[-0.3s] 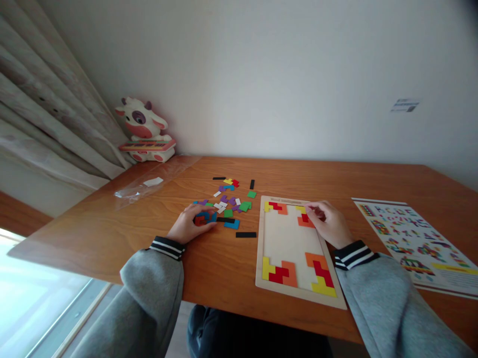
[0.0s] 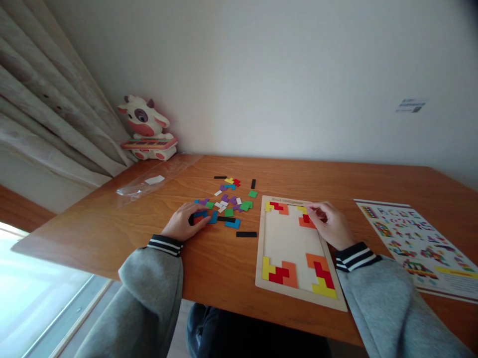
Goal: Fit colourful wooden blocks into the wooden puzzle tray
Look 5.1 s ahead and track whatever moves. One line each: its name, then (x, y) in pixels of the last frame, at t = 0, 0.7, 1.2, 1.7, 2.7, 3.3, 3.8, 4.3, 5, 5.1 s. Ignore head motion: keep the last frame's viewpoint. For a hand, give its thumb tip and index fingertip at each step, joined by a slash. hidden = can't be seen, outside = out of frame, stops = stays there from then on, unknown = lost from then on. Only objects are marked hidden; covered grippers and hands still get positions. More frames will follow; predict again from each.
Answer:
blue T-shaped wooden block: (214, 218) (223, 221) (222, 219) (221, 218) (220, 213) (289, 213) (290, 214) (307, 202) stops
blue wooden puzzle block: (201, 214) (215, 217) (215, 216) (214, 216) (220, 217) (288, 219) (281, 217) (286, 219) stops
left hand: (209, 219)/(209, 211) (220, 226)/(224, 215) (220, 224)/(220, 213) (219, 223)/(219, 213) (218, 216)/(219, 213) (288, 218)/(288, 212) (281, 222)/(287, 214) (279, 223)/(285, 223) (280, 218)/(284, 217) (280, 219)/(284, 217)
right hand: (307, 209)/(306, 209) (307, 208)/(305, 209) (306, 209)/(305, 210) (306, 209)/(305, 210) (306, 210)/(303, 210) (305, 211)/(300, 208) (298, 215)/(294, 216) (313, 202)/(308, 207) (312, 204)/(308, 206) (314, 203)/(307, 203)

